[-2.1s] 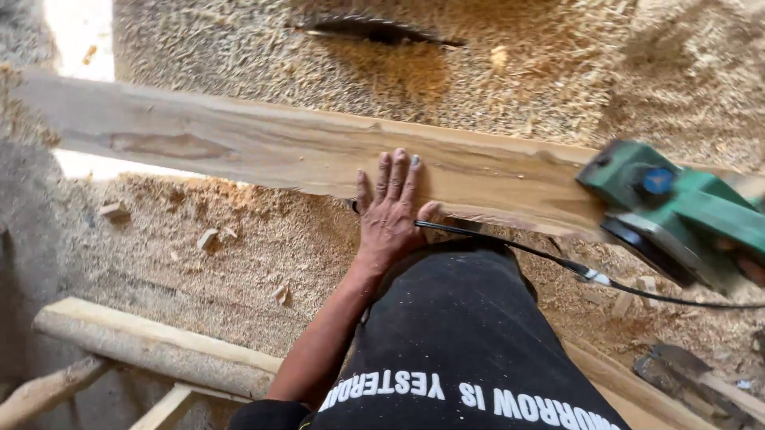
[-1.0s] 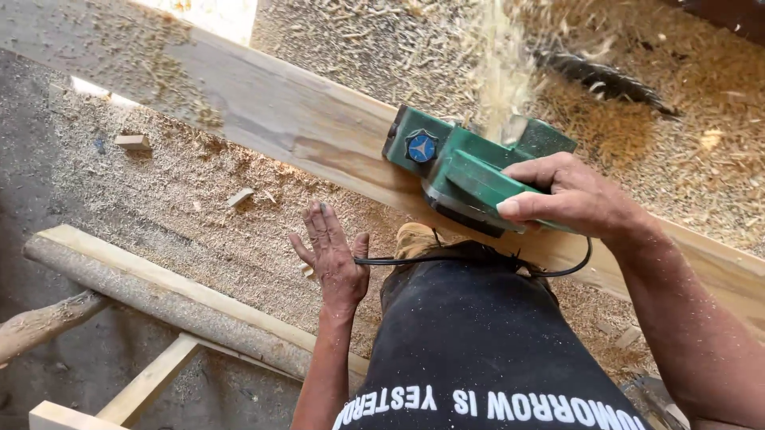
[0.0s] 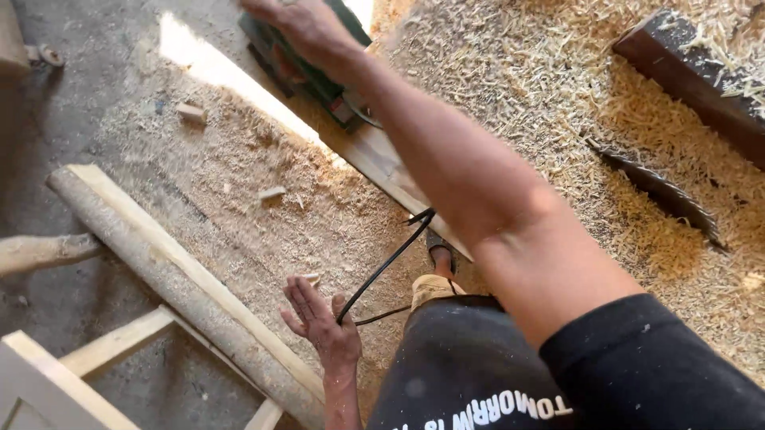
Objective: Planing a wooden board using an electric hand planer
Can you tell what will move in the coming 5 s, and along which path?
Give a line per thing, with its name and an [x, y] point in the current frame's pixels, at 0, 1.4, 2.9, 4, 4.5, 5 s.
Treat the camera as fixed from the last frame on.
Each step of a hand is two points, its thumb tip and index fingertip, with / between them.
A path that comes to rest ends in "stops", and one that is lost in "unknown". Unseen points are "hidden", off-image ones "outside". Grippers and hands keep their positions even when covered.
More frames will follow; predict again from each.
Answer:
green electric hand planer: [305, 54] [760, 368] outside hidden outside [627, 172]
black power cord: [394, 254] [660, 401] [361, 188] [511, 284] [627, 335] [557, 285]
left hand: [339, 296]/[300, 279] [536, 332]/[527, 298] [388, 306]/[375, 282] [505, 279]/[514, 252] [513, 271]/[523, 245] [441, 267]/[447, 245]
right hand: [251, 0]/[291, 50] outside outside unknown

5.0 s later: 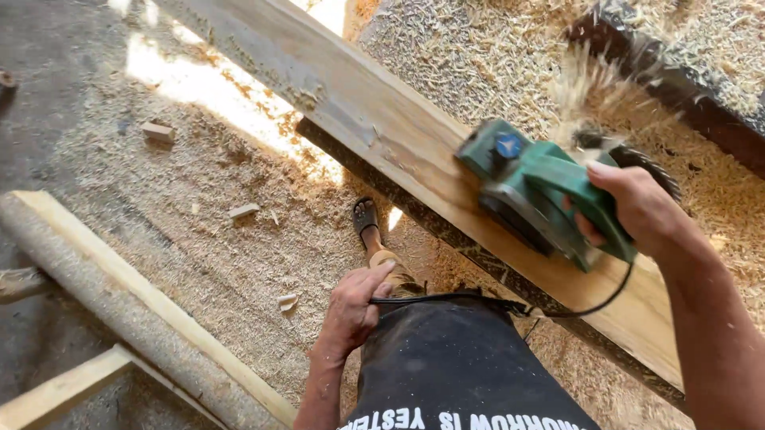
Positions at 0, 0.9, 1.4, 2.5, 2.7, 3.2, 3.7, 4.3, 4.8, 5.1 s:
green electric hand planer: [547, 197] [337, 43] outside outside outside [739, 419] [690, 355] [622, 266] [551, 197] [491, 153]
black power cord: [496, 301] [417, 234] [344, 197] [590, 409] outside [626, 417] [603, 381] [573, 320] [546, 290] [523, 275]
left hand: [389, 285]/[395, 265] [315, 268]/[320, 248] [295, 269]/[297, 251] [492, 327]/[504, 313] [523, 359]/[531, 343] [523, 353]/[529, 339] [507, 336]/[511, 321] [491, 311]/[495, 297] [470, 294]/[472, 282] [456, 290]/[456, 278]
right hand: [588, 169]/[569, 211] outside/[353, 50] outside outside outside outside [760, 396]/[738, 409] [674, 275]/[676, 300] [590, 189]/[595, 218] [511, 125]/[515, 155]

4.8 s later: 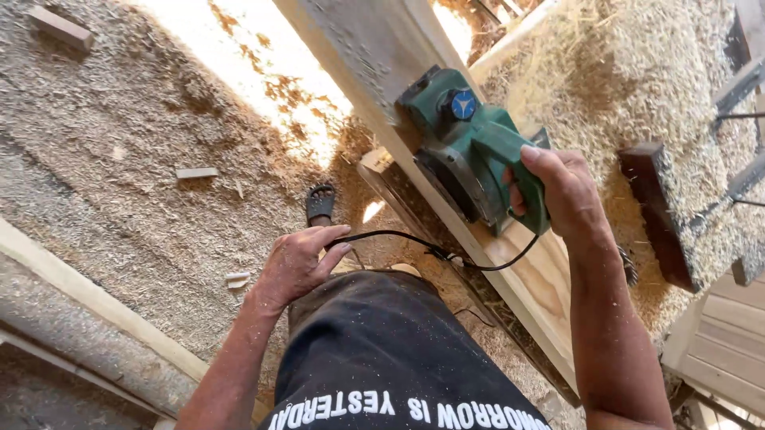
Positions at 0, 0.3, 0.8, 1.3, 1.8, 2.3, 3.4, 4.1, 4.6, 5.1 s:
green electric hand planer: [472, 149] [425, 71] outside [521, 185] [543, 385] [551, 399] [562, 303] [539, 230] [457, 113] outside
black power cord: [430, 247] [410, 228] [352, 132] [416, 239] [486, 393] [516, 415] [515, 339] [485, 287] [464, 249] [367, 136]
left hand: [348, 245]/[351, 230] [332, 240]/[332, 224] [265, 222]/[259, 199] [305, 209]/[306, 186] [427, 321]/[436, 304] [470, 359]/[472, 345] [468, 311]/[466, 295] [439, 267]/[437, 249] [412, 245]/[410, 229] [316, 231]/[306, 211]
right hand: [521, 152]/[509, 184] [468, 35]/[454, 84] outside [565, 173]/[548, 210] [552, 416]/[559, 414] outside/[557, 429] [577, 347]/[588, 343] [552, 272]/[561, 271] [475, 146]/[483, 136] outside

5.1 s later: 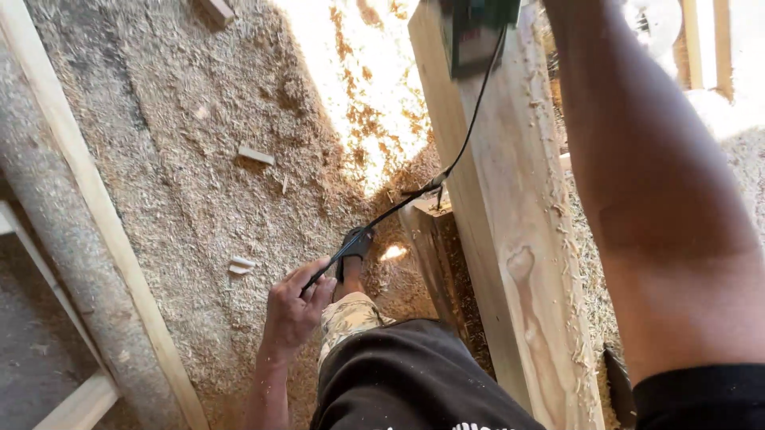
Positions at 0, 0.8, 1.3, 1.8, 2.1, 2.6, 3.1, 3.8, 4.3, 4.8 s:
green electric hand planer: [478, 30] [502, 345] [439, 282] [375, 173] [329, 91] [446, 393] [426, 256] [258, 37] [485, 370] outside
black power cord: [412, 197] [428, 356] [395, 309] [326, 239] [294, 211] [396, 381] [371, 290] [212, 177] [279, 246] [423, 412]
left hand: [333, 283]/[328, 259] [360, 286]/[369, 269] [325, 273]/[333, 255] [251, 243]/[255, 224] [225, 233]/[229, 215] [334, 304]/[345, 292] [299, 244]/[309, 231] [186, 194]/[191, 177] [255, 206]/[250, 197] [444, 378]/[455, 365]
right hand: outside/[470, 15] [509, 396]/[518, 396] [443, 329]/[444, 298] [359, 226]/[367, 212] [298, 123]/[314, 127] outside/[454, 413] [425, 307]/[433, 275] [220, 82]/[231, 61] [475, 386]/[468, 386] outside

